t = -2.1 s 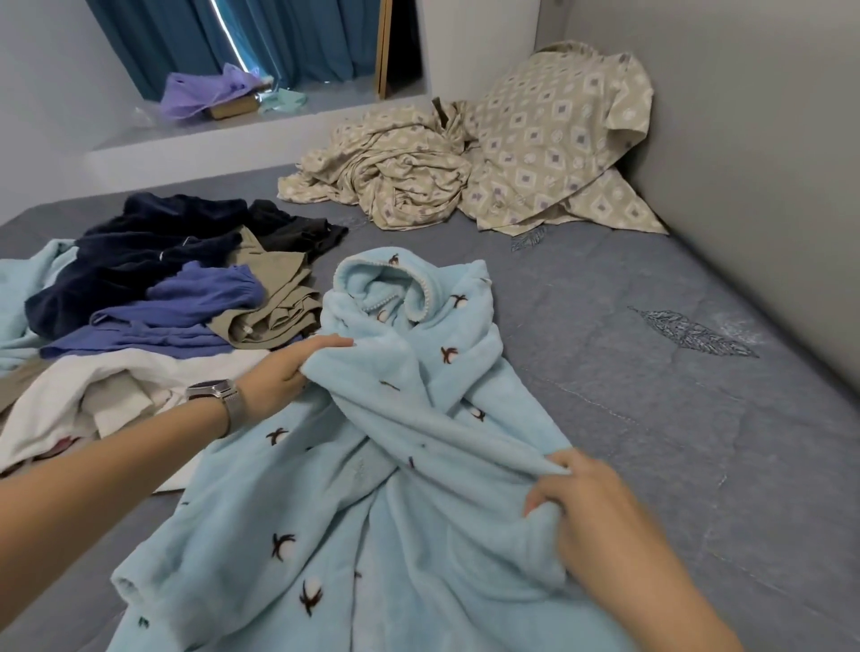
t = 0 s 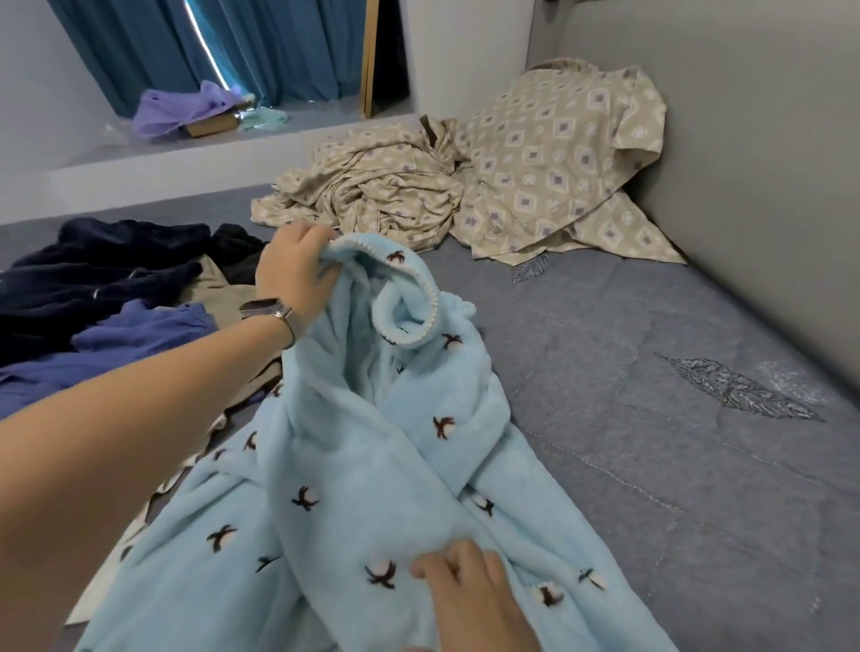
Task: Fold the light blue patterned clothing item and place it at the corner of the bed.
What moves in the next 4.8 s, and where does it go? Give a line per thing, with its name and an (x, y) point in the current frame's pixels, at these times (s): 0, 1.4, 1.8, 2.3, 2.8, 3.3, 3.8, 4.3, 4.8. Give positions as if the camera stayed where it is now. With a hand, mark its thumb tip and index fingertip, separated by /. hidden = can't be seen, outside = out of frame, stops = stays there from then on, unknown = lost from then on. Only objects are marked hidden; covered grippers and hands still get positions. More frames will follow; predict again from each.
light blue patterned fleece top: (376, 484) (366, 499) (335, 427) (327, 541) (343, 524) (341, 516) (330, 526) (327, 530) (316, 544)
left hand: (328, 263)/(328, 243) (313, 409)/(313, 392) (270, 325)/(254, 283) (144, 603)/(179, 568) (245, 464)/(249, 473) (123, 489)/(169, 491) (98, 488)/(79, 503) (108, 517)/(114, 532) (284, 473)/(280, 401)
right hand: (405, 608)/(387, 539) (395, 377)/(427, 355) (384, 285)/(405, 234) (482, 587)/(415, 562) (448, 428)/(453, 435) (528, 424)/(495, 439) (522, 414)/(510, 437) (488, 487)/(508, 471) (304, 465)/(341, 381)

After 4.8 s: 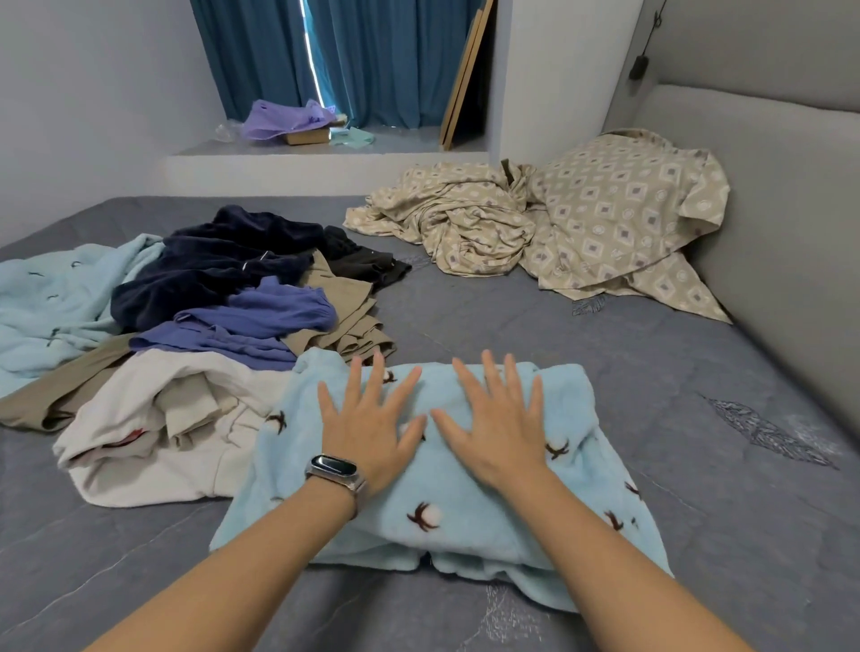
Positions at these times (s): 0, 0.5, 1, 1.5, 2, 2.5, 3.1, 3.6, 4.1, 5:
light blue patterned fleece top: (433, 468) (434, 467) (440, 469) (385, 457) hidden hidden hidden outside outside outside
left hand: (420, 412)/(412, 365) (349, 431)/(309, 409) (340, 446)/(312, 471) (236, 425)/(265, 420) unknown
right hand: (438, 408)/(459, 358) (495, 439)/(533, 409) (522, 454)/(590, 462) (498, 435)/(505, 439) unknown

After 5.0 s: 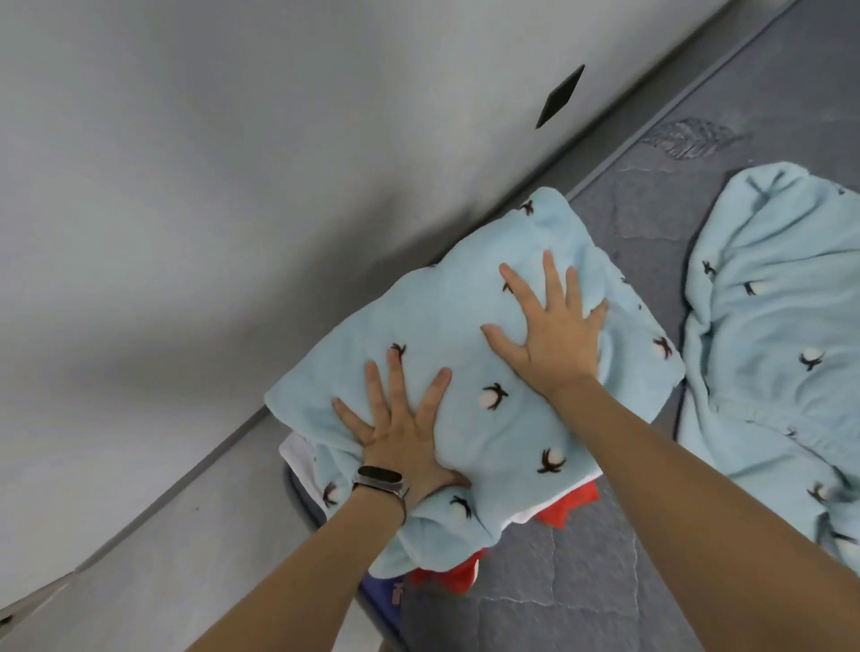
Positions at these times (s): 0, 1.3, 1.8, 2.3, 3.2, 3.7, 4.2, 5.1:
light blue patterned fleece top: (473, 376) (500, 395) stops
light blue patterned fleece pants: (779, 336) outside outside hidden hidden hidden hidden outside
left hand: (482, 475)/(436, 359) outside unknown
right hand: (486, 322)/(508, 266) (787, 549)/(852, 527) unknown

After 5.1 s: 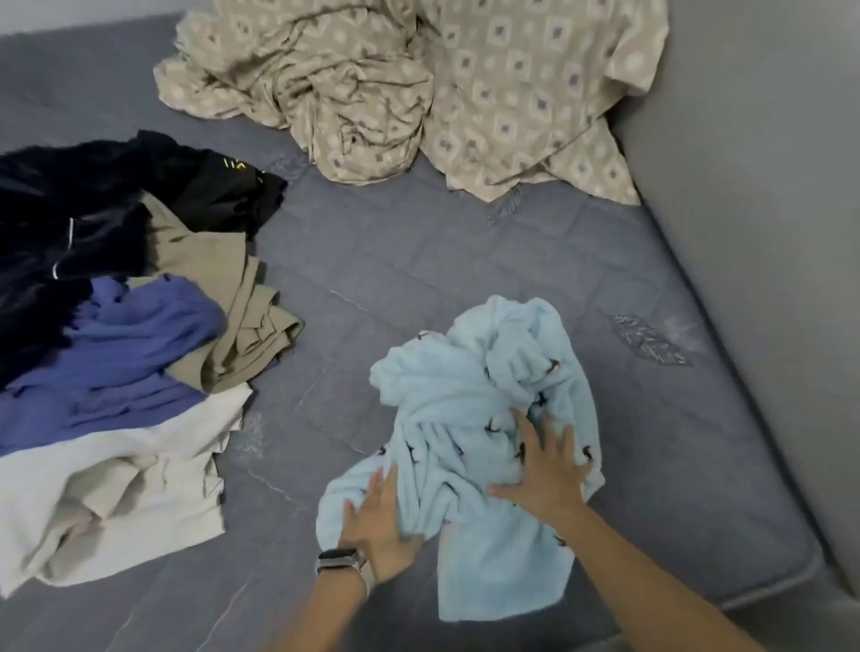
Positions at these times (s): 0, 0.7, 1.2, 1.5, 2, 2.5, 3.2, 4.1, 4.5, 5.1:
light blue patterned fleece pants: (477, 437) (472, 467) (475, 569) outside outside outside outside outside outside (330, 233)
left hand: (426, 520)/(389, 455) (443, 521)/(419, 467) (403, 640)/(410, 590) outside/(374, 624) outside unknown
right hand: (483, 480)/(519, 408) (475, 466)/(506, 419) (473, 537)/(458, 509) outside outside outside outside outside outside unknown

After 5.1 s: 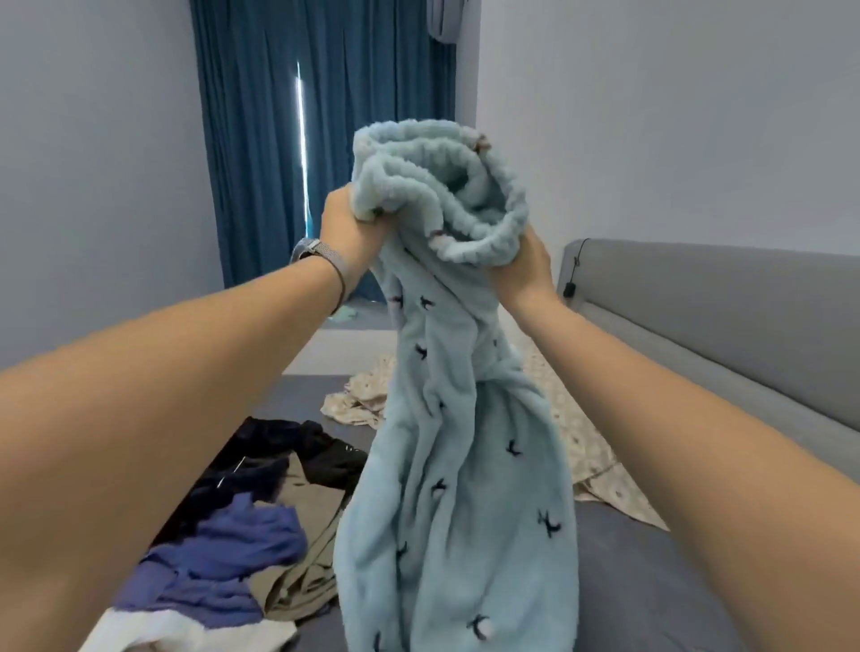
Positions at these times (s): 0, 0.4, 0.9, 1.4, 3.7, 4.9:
light blue patterned fleece pants: (454, 403) (450, 594) outside outside outside outside
left hand: (390, 209)/(395, 204) outside outside outside outside outside
right hand: (488, 230)/(484, 222) (478, 651)/(471, 648) outside outside outside outside

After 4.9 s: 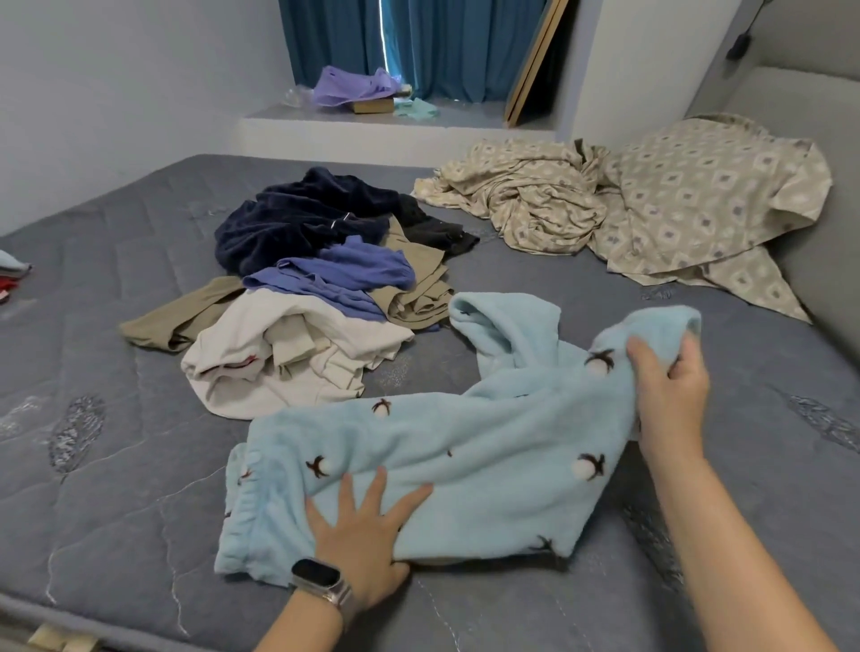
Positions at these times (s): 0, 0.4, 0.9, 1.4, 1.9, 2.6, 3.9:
light blue patterned fleece pants: (470, 450) (441, 454) (439, 456) (555, 462) (562, 446) (566, 479) (521, 469)
left hand: (406, 555)/(429, 480) (394, 542)/(418, 476) (373, 510)/(429, 463) (428, 569)/(439, 481) (394, 499)/(425, 458) (398, 448)/(355, 455) (530, 424)/(513, 418)
right hand: (639, 331)/(645, 329) (442, 379)/(460, 398) (512, 398)/(514, 405) (721, 491)/(768, 502) (797, 431)/(793, 424) (752, 428)/(745, 442) (693, 431)/(693, 422)

